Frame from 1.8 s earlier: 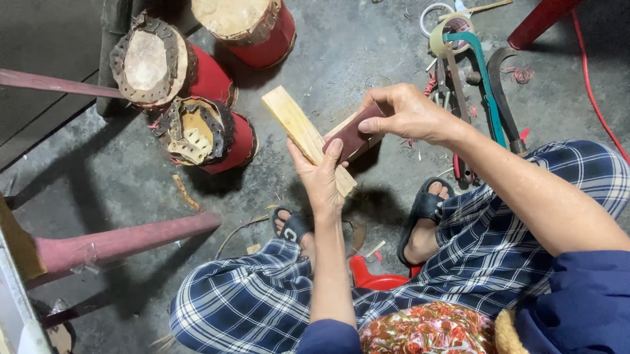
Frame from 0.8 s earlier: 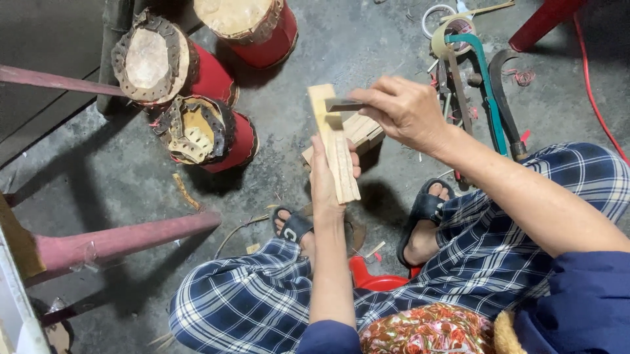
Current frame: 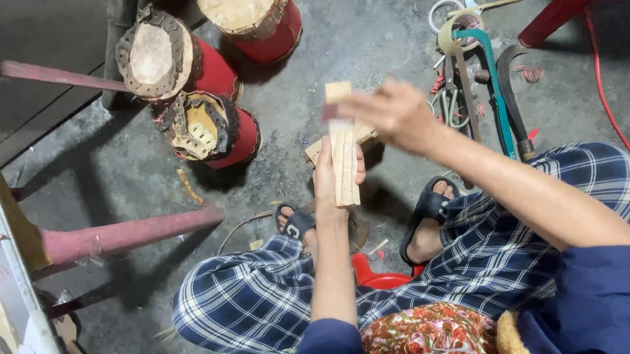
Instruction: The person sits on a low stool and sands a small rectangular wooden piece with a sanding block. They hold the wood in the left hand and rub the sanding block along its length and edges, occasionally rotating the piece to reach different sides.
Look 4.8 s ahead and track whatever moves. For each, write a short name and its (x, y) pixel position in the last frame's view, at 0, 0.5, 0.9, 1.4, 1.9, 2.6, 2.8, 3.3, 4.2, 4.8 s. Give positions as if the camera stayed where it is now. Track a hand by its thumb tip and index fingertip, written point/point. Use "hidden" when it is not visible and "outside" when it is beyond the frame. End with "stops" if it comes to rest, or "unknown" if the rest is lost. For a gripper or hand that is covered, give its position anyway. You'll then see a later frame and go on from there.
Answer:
flat light wooden slat: (343, 144) (343, 143) (350, 145) (351, 148) (353, 143) (354, 140) (355, 141) (356, 142) (357, 144) (365, 145)
maroon sanding block: (340, 113) (337, 123) (345, 82) (345, 90) (353, 74) (362, 103) (364, 105) (365, 110) (363, 114) (370, 95)
left hand: (325, 136)/(355, 143) (328, 138)/(356, 138) (336, 133)/(359, 129) (344, 138)/(345, 119) (336, 134)/(368, 140) (338, 136)/(349, 122) (339, 136)/(354, 125) (340, 133)/(364, 133) (341, 136)/(354, 124) (351, 139)/(365, 128)
right hand: (353, 108)/(329, 108) (355, 111)/(336, 114) (370, 88)/(351, 76) (364, 90)/(345, 83) (382, 81)/(358, 71) (367, 105)/(363, 85) (364, 106)/(373, 91) (364, 110)/(371, 85) (355, 112)/(349, 81) (361, 94)/(360, 64)

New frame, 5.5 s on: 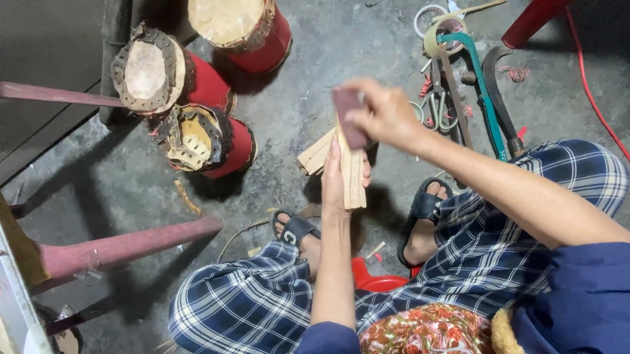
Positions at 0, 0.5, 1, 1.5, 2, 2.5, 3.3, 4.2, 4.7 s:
flat light wooden slat: (350, 149) (355, 150) (347, 147) (345, 148) (347, 147) (330, 146) (359, 146) (354, 144) (352, 146)
maroon sanding block: (350, 117) (360, 92) (375, 65) (353, 98) (355, 101) (342, 161) (361, 93) (364, 83) (364, 90)
left hand: (334, 139)/(358, 142) (339, 142)/(364, 142) (330, 140)/(356, 138) (328, 140)/(356, 142) (331, 140)/(358, 141) (318, 147)/(324, 130) (344, 144)/(349, 123) (338, 144)/(339, 120) (337, 144)/(339, 121)
right hand: (350, 112)/(340, 85) (360, 88)/(356, 61) (385, 59)/(375, 29) (358, 92)/(349, 65) (359, 96)/(351, 69) (337, 161)/(324, 135) (368, 89)/(358, 58) (368, 81)/(373, 39) (365, 83)/(355, 56)

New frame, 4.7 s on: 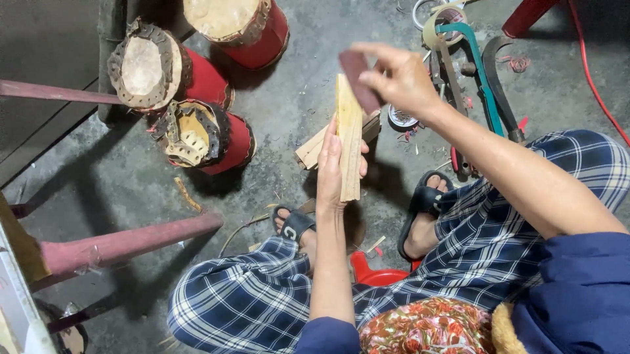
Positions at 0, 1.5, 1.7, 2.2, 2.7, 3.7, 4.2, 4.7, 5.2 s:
flat light wooden slat: (349, 138) (355, 139) (350, 137) (350, 138) (350, 139) (348, 139) (333, 135) stops
maroon sanding block: (360, 81) (372, 86) (369, 75) (355, 108) (356, 110) (350, 123) (457, 34) (442, 158) (450, 156)
left hand: (334, 136)/(336, 113) (339, 137)/(342, 117) (335, 135)/(337, 114) (335, 136)/(337, 118) (336, 136)/(338, 117) (333, 138)/(335, 121) (332, 135)/(325, 115) (328, 130)/(325, 123) (332, 130)/(329, 126)
right hand: (362, 73)/(351, 46) (356, 86)/(354, 51) (357, 79)/(355, 42) (343, 108)/(338, 75) (351, 106)/(334, 79) (339, 120)/(332, 97) (446, 49)/(449, 32) (431, 166)/(431, 147) (537, 168)/(554, 148)

